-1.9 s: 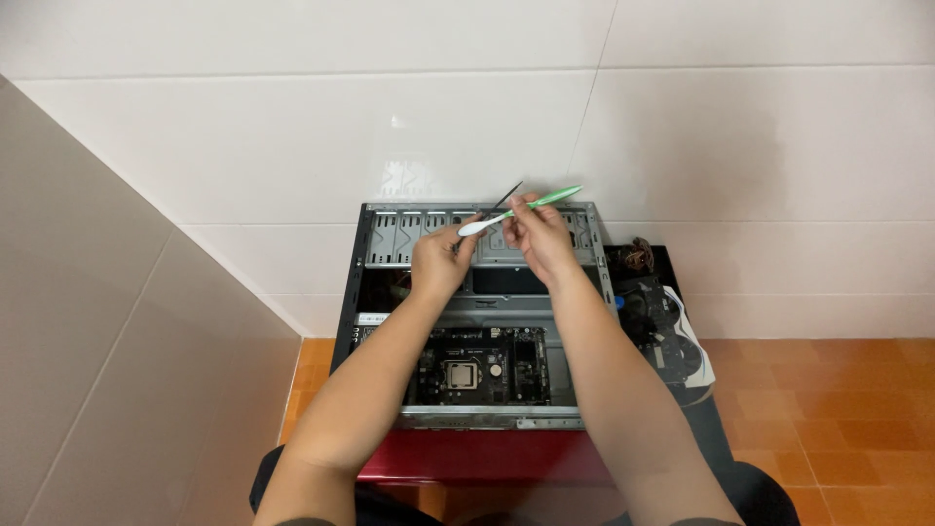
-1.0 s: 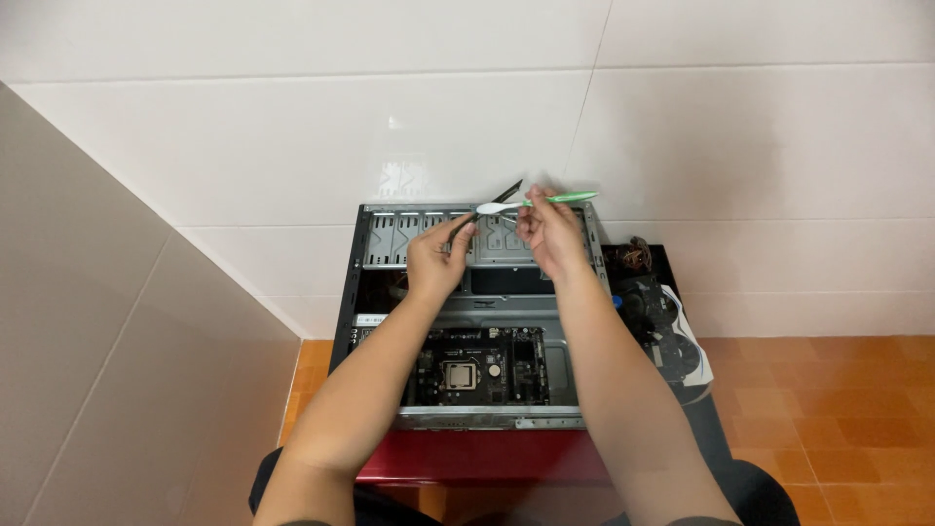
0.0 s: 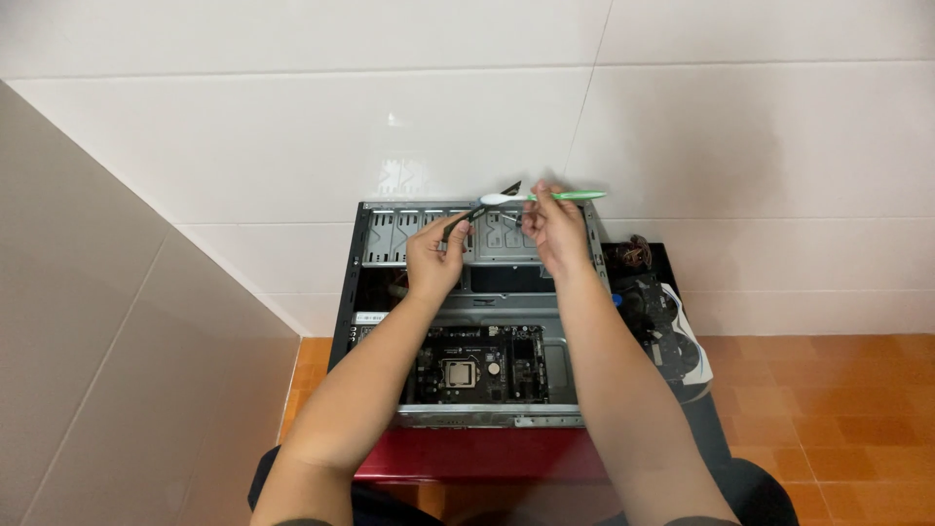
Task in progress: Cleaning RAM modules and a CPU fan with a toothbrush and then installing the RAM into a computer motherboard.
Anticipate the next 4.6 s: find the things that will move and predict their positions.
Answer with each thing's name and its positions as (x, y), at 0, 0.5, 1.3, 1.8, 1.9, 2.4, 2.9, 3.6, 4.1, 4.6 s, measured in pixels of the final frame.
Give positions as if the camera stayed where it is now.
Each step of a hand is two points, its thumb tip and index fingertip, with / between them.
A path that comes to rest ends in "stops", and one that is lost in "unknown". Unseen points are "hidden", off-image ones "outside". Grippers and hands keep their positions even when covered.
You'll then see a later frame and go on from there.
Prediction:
green and white toothbrush: (544, 196) (547, 194) (560, 196) (548, 199) (571, 198) (544, 198) (541, 201) (578, 197) stops
right hand: (542, 181)/(536, 190) (545, 180)/(541, 189) (556, 178)/(553, 190) (545, 181)/(543, 192) (571, 178)/(570, 191) (541, 182)/(542, 192) (537, 185)/(538, 194) (576, 179)/(574, 189) stops

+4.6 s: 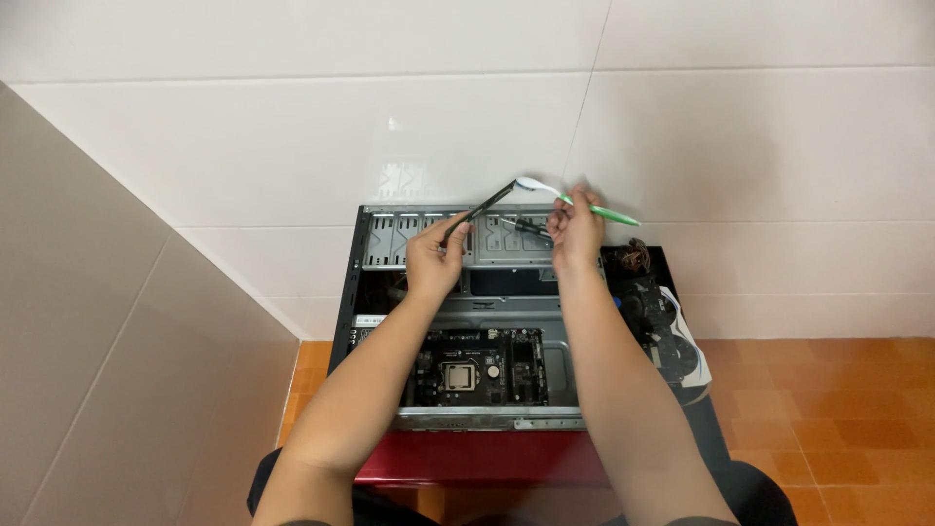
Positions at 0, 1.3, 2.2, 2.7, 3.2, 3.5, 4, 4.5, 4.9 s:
green and white toothbrush: (579, 202) (535, 206) (531, 206) (545, 202) (561, 199) (540, 203) (548, 201) (573, 196) (546, 200)
right hand: (580, 187)/(578, 195) (532, 188)/(532, 201) (531, 190)/(525, 202) (552, 186)/(542, 198) (568, 184)/(555, 194) (547, 186)/(536, 198) (553, 184)/(542, 197) (583, 180)/(571, 189) (545, 185)/(539, 198)

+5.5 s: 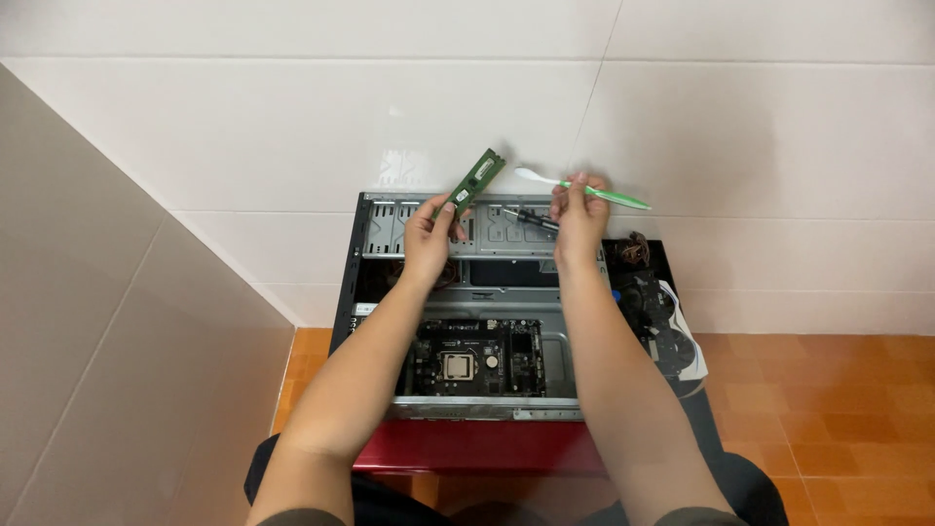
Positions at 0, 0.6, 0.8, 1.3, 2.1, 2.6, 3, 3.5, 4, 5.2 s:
green RAM stick: (470, 187) (480, 188) (486, 188) (477, 189) (463, 197) (453, 196) (454, 199) (469, 206) (472, 206) (480, 213)
green and white toothbrush: (583, 188) (561, 200) (540, 209) (540, 205) (529, 213) (540, 184) (527, 203) (533, 200) (520, 210) (541, 198)
left hand: (449, 206)/(460, 196) (467, 213)/(472, 202) (476, 216)/(478, 202) (475, 213)/(476, 201) (460, 222)/(465, 213) (455, 215)/(454, 205) (454, 212)/(453, 204) (464, 220)/(465, 211) (466, 218)/(467, 208) (470, 225)/(471, 214)
right hand: (585, 172)/(574, 179) (560, 182)/(547, 195) (529, 198)/(523, 209) (538, 193)/(524, 206) (523, 202)/(515, 210) (543, 169)/(531, 181) (527, 187)/(518, 202) (532, 186)/(526, 195) (510, 200)/(511, 208) (539, 185)/(535, 190)

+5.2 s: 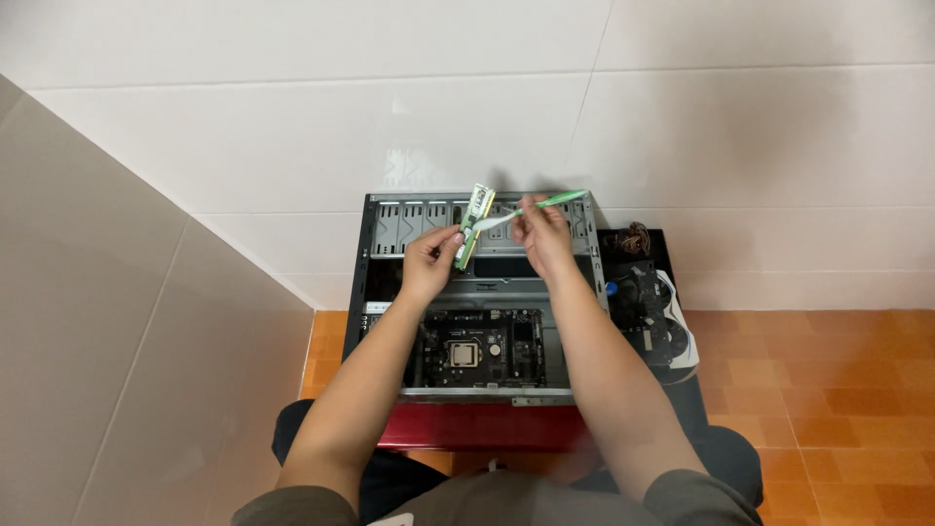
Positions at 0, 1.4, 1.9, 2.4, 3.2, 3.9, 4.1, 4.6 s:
green and white toothbrush: (530, 207) (522, 214) (520, 216) (535, 204) (513, 216) (548, 197) (514, 215) (527, 207)
right hand: (528, 196)/(525, 200) (517, 204)/(517, 209) (513, 206)/(518, 210) (533, 194)/(533, 197) (502, 208)/(506, 212) (548, 186)/(544, 192) (504, 207)/(507, 212) (517, 199)/(518, 204)

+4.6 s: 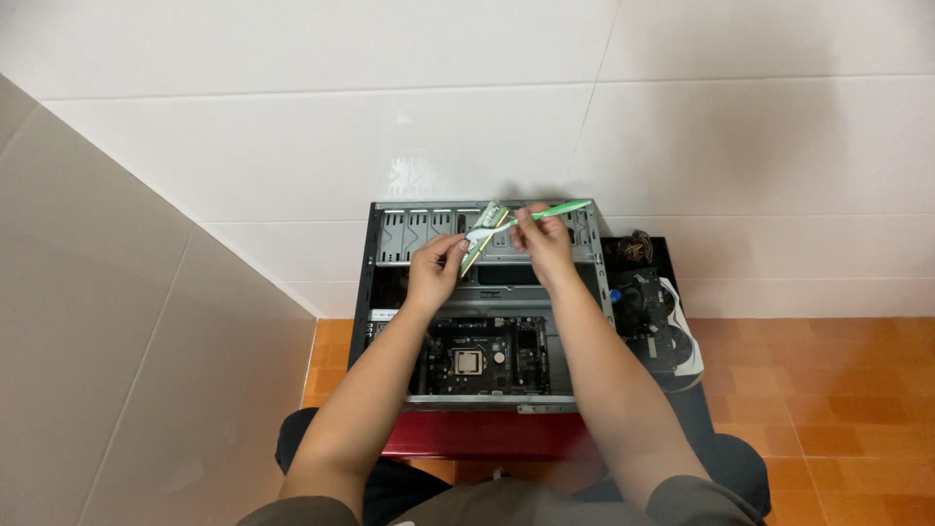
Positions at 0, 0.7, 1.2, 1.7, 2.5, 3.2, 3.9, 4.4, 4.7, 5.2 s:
green and white toothbrush: (529, 218) (549, 211) (534, 219) (536, 217) (531, 222) (559, 209) (523, 221) (524, 221) (552, 209) (543, 213)
right hand: (519, 209)/(520, 214) (549, 198)/(545, 205) (525, 208)/(526, 214) (529, 205)/(531, 211) (519, 212)/(522, 219) (556, 197)/(554, 204) (515, 214)/(516, 219) (515, 212)/(516, 217) (549, 197)/(547, 203) (539, 202)/(540, 206)

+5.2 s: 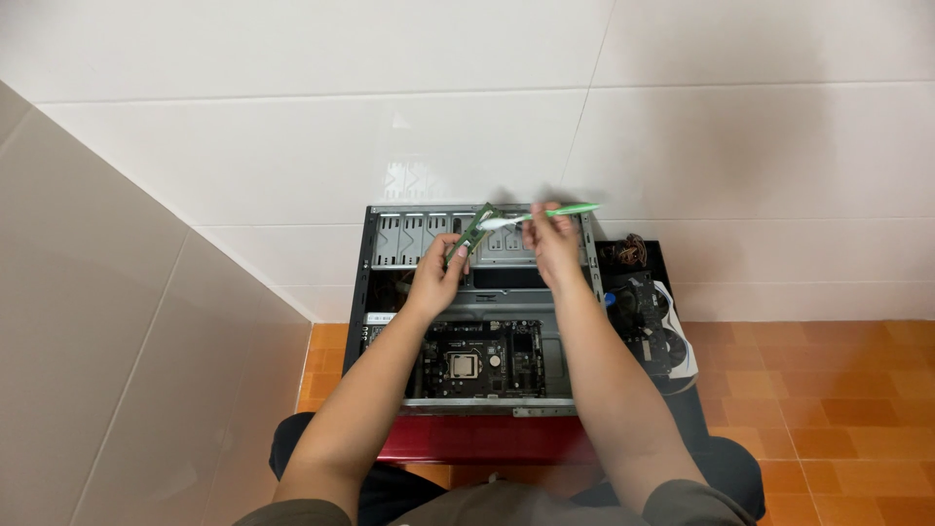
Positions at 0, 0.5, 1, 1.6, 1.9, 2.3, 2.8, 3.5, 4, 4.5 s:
green and white toothbrush: (541, 215) (523, 223) (521, 224) (520, 224) (547, 212) (530, 217) (526, 217) (513, 232) (513, 231) (528, 223)
right hand: (536, 204)/(537, 207) (517, 214)/(519, 217) (513, 215)/(515, 220) (508, 215)/(509, 221) (543, 200)/(540, 205) (526, 206)/(525, 208) (521, 208)/(522, 212) (500, 221)/(506, 227) (504, 220)/(510, 229) (521, 211)/(524, 220)

